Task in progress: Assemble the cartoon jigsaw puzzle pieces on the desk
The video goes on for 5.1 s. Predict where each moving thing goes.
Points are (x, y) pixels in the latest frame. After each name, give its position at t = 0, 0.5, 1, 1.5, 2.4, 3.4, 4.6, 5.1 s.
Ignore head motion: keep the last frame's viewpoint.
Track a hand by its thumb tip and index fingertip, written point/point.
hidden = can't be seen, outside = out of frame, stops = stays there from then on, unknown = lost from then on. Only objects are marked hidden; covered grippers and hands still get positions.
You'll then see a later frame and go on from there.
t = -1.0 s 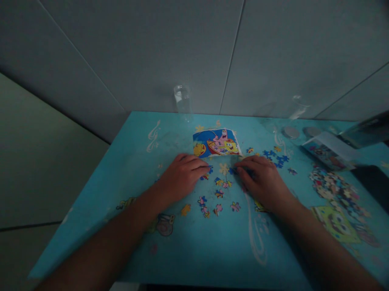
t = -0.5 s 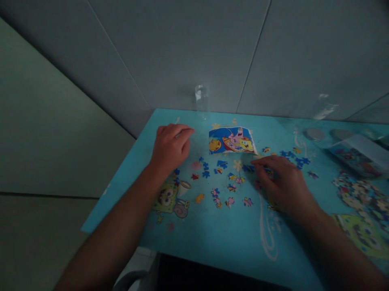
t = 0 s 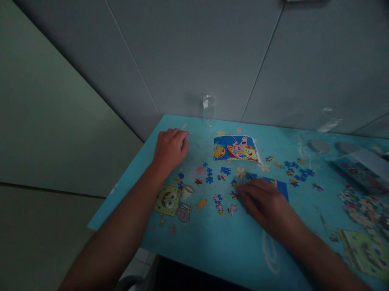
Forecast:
left hand: (186, 139)/(190, 136) (205, 167)/(208, 161) (203, 167)/(207, 164) (205, 169)/(207, 164) (206, 170)/(209, 164) (207, 173)/(212, 171) (208, 173)/(209, 169) (207, 173)/(209, 170)
right hand: (244, 194)/(236, 191) (241, 199)/(231, 194) (236, 206)/(226, 198) (237, 203)/(226, 195) (234, 215)/(222, 208) (235, 215)/(225, 212) stops

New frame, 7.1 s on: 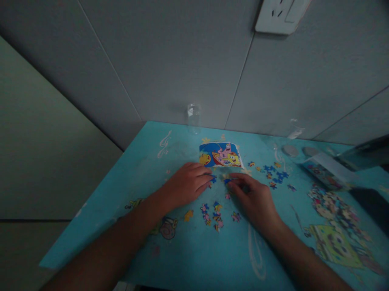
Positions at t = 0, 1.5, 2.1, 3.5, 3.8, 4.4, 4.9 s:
small joined blue jigsaw section: (213, 179) (217, 182) stops
left hand: (211, 185)/(215, 181) (215, 193)/(222, 186) (213, 193)/(222, 186) (196, 169)/(200, 167) (190, 164)/(193, 162) (191, 165)/(193, 162) (192, 167)/(194, 165)
right hand: (230, 184)/(228, 178) (226, 184)/(223, 180) (240, 181)/(237, 176) (238, 184)/(233, 179) (235, 192)/(226, 186) (231, 195)/(221, 187) (242, 183)/(233, 179)

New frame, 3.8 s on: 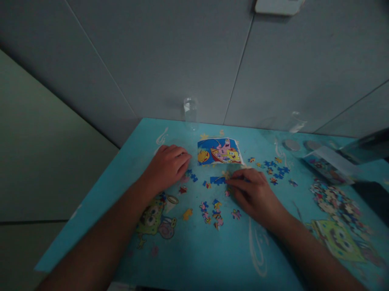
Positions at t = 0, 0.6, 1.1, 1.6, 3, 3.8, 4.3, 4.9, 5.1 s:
left hand: (188, 161)/(191, 159) (189, 163)/(191, 160) (190, 164)/(192, 162) (191, 165)/(192, 163) (189, 179)/(192, 171) (191, 179)/(197, 177) (198, 179)/(198, 180) (208, 178)/(211, 176) (192, 164)/(195, 163)
right hand: (234, 189)/(225, 183) (231, 192)/(221, 184) (242, 180)/(233, 176) (241, 181)/(233, 177) (241, 181)/(233, 177) (238, 185)/(229, 178) (239, 184)/(230, 176) (239, 177)/(235, 176) (243, 176)/(239, 170)

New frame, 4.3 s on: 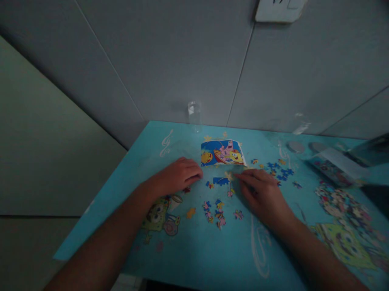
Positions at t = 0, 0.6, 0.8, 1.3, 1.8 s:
left hand: (202, 180)/(202, 180) (212, 179)/(215, 177) (196, 165)/(198, 164) (190, 163)/(191, 162) (203, 172)/(204, 170)
right hand: (241, 185)/(233, 177) (242, 178)/(238, 177) (246, 177)/(241, 171) (242, 180)/(240, 170) (242, 179)/(236, 168)

